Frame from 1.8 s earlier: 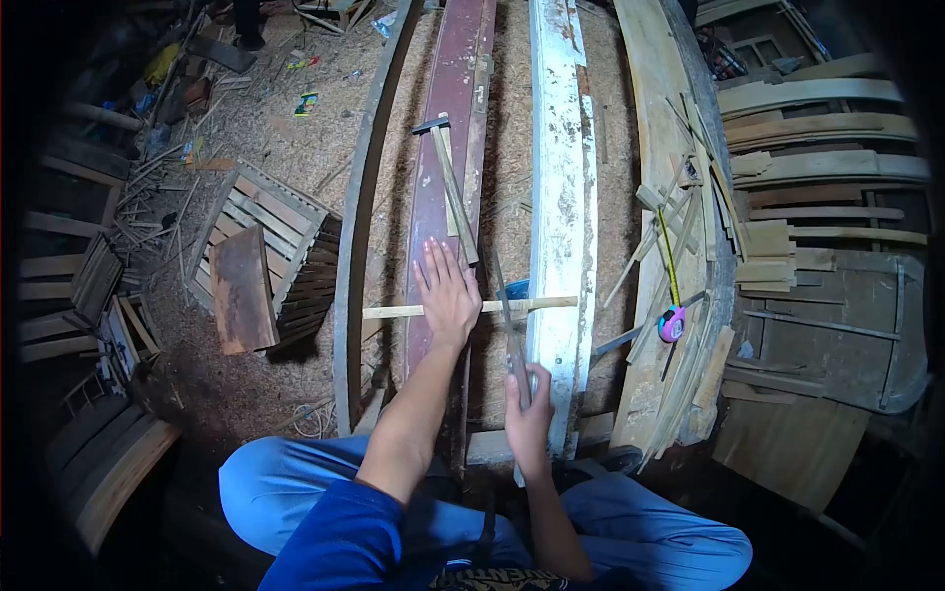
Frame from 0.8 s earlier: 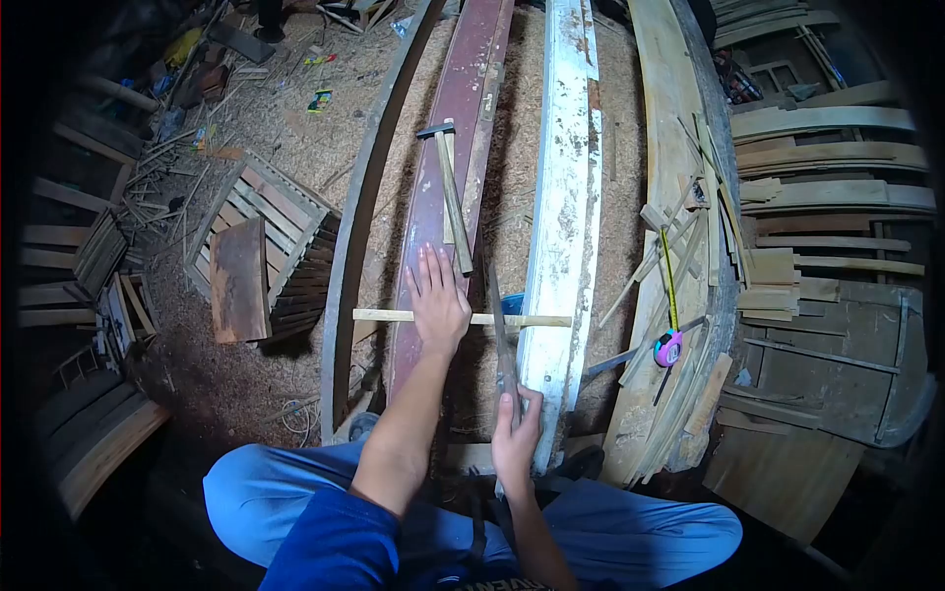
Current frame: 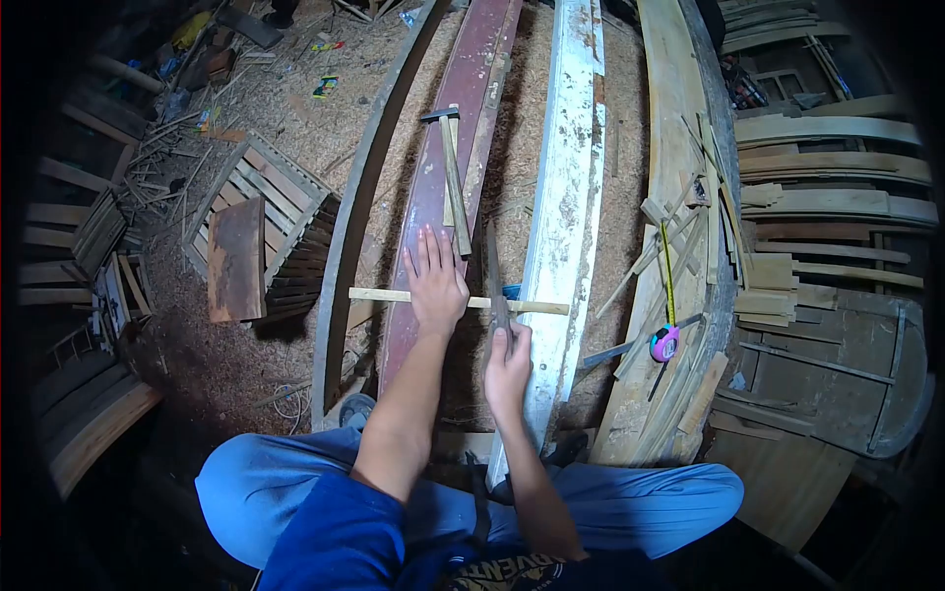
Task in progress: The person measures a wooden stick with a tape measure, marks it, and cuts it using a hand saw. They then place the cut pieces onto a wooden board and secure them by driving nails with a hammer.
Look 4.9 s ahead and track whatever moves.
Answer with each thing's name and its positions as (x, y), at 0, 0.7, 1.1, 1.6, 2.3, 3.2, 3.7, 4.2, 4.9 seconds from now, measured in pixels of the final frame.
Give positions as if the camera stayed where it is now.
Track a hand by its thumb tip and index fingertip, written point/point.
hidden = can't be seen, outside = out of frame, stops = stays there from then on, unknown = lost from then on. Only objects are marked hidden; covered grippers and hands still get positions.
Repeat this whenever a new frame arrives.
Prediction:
narrow hand saw: (498, 298) (496, 299) (496, 304) (499, 346) (500, 310) (499, 320) (492, 297) (495, 312) (490, 300)
thin pale wooden stick: (471, 301) (471, 301) (469, 301) (471, 302) (472, 271) (469, 309) stops
right hand: (501, 330)/(506, 325) (497, 329)/(502, 326) (498, 340)/(502, 336) (503, 383)/(505, 376) (509, 357)/(512, 349) (514, 360)/(517, 356) (495, 326)/(501, 323) (492, 365)/(505, 350) (491, 355)/(502, 337)

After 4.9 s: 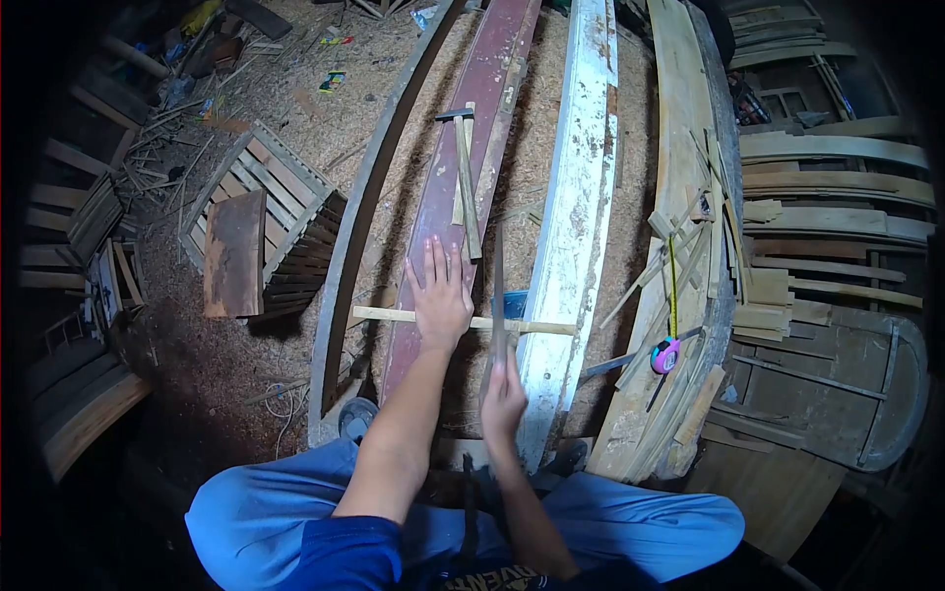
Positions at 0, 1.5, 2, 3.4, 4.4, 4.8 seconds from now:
narrow hand saw: (499, 307) (502, 323) (502, 318) (502, 340) (504, 354) (503, 323)
right hand: (499, 363)/(510, 345) (504, 378)/(512, 360) (503, 373)/(514, 358) (497, 395)/(508, 389) (501, 397)/(510, 391) (505, 377)/(511, 372)

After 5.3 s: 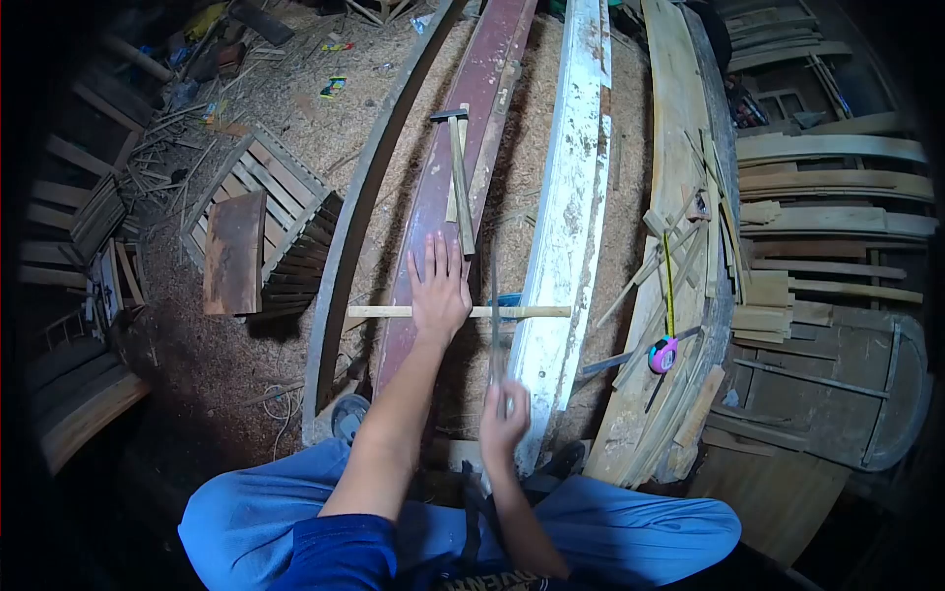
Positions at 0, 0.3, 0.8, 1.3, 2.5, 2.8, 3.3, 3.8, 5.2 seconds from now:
narrow hand saw: (495, 328) (500, 314) (500, 351) (497, 302) (494, 341) (497, 313) (496, 331) (496, 295) (496, 306)
right hand: (494, 384)/(501, 379) (500, 366)/(505, 362) (502, 400)/(508, 396) (495, 362)/(503, 360) (489, 393)/(499, 391) (499, 364)/(505, 361) (497, 387)/(502, 386) (503, 347)/(511, 349) (499, 361)/(505, 362)

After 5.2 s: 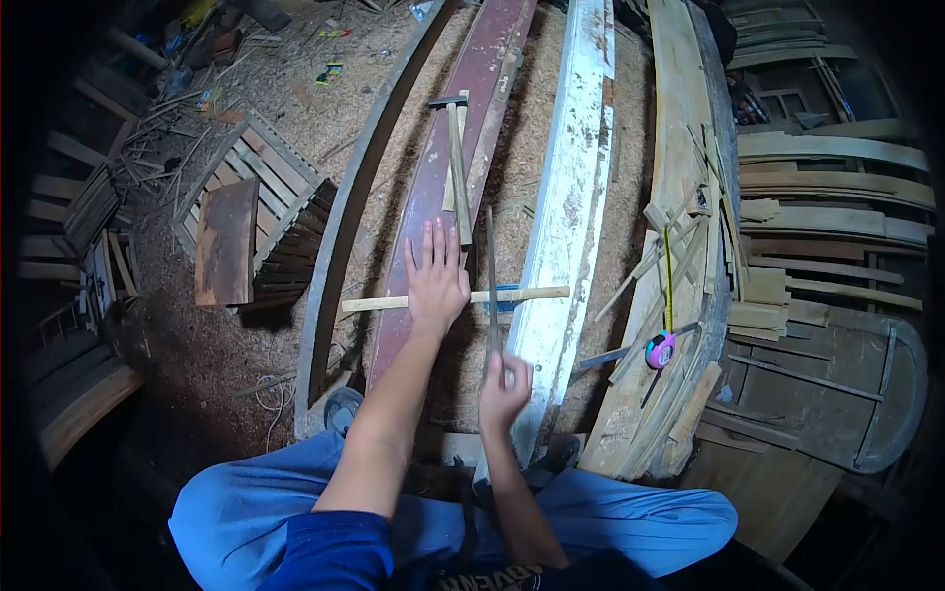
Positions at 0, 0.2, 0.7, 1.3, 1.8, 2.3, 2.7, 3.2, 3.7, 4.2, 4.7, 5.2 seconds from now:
narrow hand saw: (493, 298) (493, 325) (493, 301) (493, 331) (495, 318) (496, 286) (495, 288) (495, 321) (488, 316) (496, 294) (496, 328) (500, 317)
right hand: (496, 355)/(502, 356) (493, 374)/(499, 374) (500, 357)/(505, 359) (494, 383)/(501, 384) (497, 376)/(501, 376) (504, 335)/(505, 338) (503, 348)/(506, 351) (498, 377)/(503, 378) (495, 372)/(498, 375) (501, 353)/(503, 356) (499, 374)/(503, 378) (514, 368)/(519, 367)

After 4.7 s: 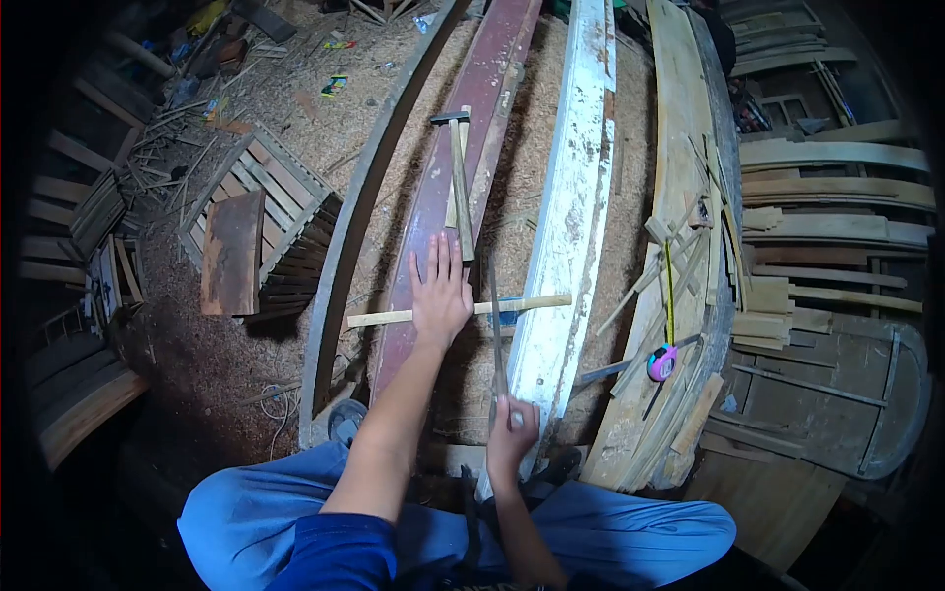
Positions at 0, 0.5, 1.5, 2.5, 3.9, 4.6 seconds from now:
narrow hand saw: (498, 343) (502, 331) (512, 374) (505, 360) (509, 365) (505, 350)
left hand: (464, 274)/(453, 237) (466, 276)/(455, 240) (466, 321)/(469, 309) (463, 275)/(450, 240) (463, 321)/(480, 305) (462, 324)/(482, 308)
right hand: (501, 388)/(505, 392) (515, 382)/(520, 381) (529, 420)/(549, 397) (507, 407)/(519, 392) (514, 410)/(522, 393) (513, 402)/(522, 385)

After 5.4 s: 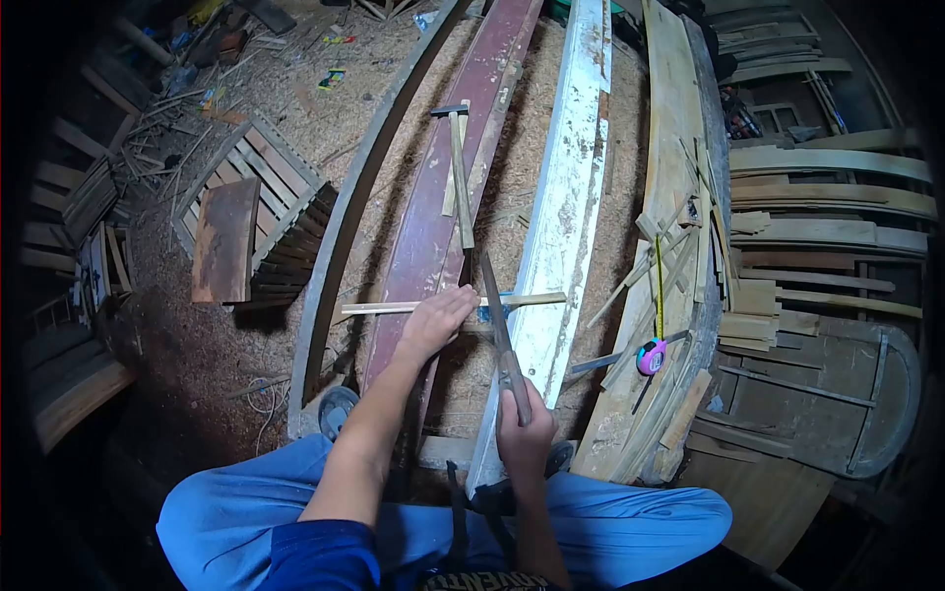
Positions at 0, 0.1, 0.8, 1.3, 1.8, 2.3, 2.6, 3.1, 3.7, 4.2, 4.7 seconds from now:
narrow hand saw: (502, 338) (501, 335) (508, 337) (505, 339) (500, 322) (503, 337) (504, 338) (501, 313) (504, 324) (503, 313) (506, 329)
thin pale wooden stick: (455, 303) (455, 304) (458, 300) (455, 308) (457, 308) (455, 308) (456, 310) (457, 309) (457, 308) (458, 308) (462, 321)
left hand: (456, 312)/(473, 295) (457, 314)/(474, 295) (455, 308)/(478, 290) (458, 316)/(473, 300) (459, 319)/(475, 303) (456, 320)/(473, 304) (456, 319)/(473, 303) (457, 319)/(474, 304) (455, 318)/(473, 304) (458, 316)/(475, 303) (463, 329)/(475, 315)
right hand: (506, 386)/(514, 370) (507, 385)/(514, 369) (517, 390)/(525, 372) (517, 389)/(531, 364) (516, 371)/(525, 350) (510, 383)/(526, 364) (512, 387)/(523, 366) (507, 356)/(520, 333) (512, 370)/(524, 351) (513, 357)/(523, 342) (510, 368)/(523, 349)

